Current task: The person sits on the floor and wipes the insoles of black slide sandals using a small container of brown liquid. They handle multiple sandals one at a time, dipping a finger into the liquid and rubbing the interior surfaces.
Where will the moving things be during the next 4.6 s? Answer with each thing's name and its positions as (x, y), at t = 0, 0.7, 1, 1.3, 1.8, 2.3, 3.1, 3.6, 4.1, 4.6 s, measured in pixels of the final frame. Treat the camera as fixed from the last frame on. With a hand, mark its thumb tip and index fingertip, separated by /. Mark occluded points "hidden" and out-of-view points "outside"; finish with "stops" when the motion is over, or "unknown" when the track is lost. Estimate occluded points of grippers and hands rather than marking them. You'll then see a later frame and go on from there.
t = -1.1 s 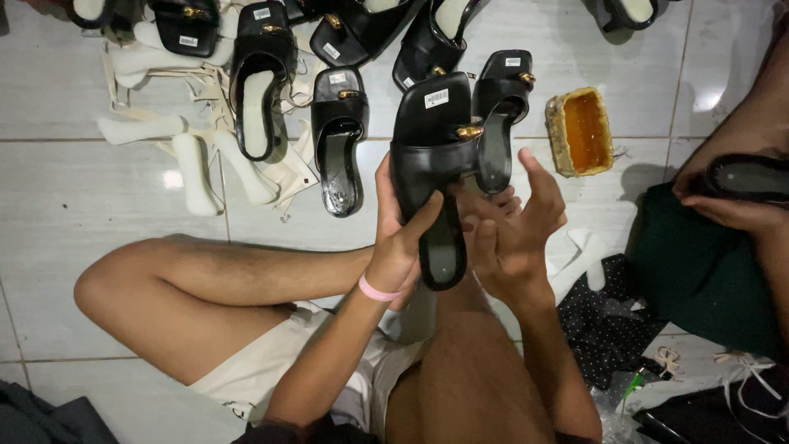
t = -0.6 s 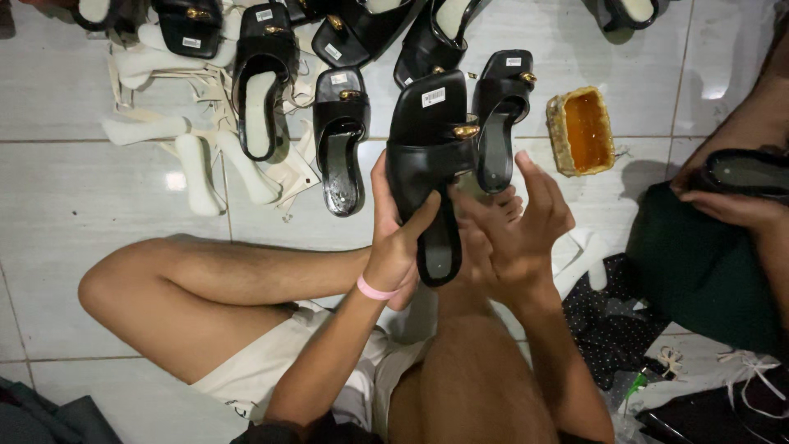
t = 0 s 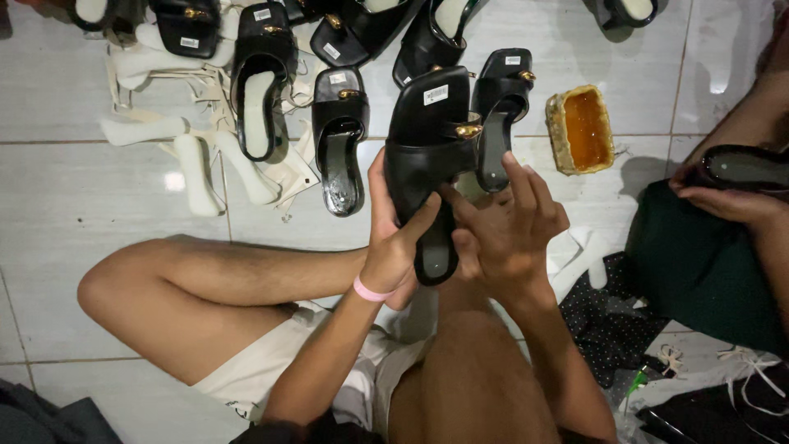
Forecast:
left hand: (438, 202)/(401, 142) (437, 206)/(398, 146) (439, 207)/(401, 146) (433, 201)/(396, 140) (414, 190)/(404, 147) (397, 189)/(403, 150) (383, 191)/(400, 149) (371, 191)/(398, 152) (371, 195)/(400, 154) (363, 196)/(404, 152)
right hand: (461, 227)/(452, 192) (468, 204)/(458, 168) (454, 225)/(451, 191) (446, 262)/(447, 223) (474, 222)/(462, 187) (453, 214)/(448, 180) (455, 206)/(448, 187) (464, 205)/(451, 178) (441, 214)/(436, 195) (421, 222)/(429, 200)

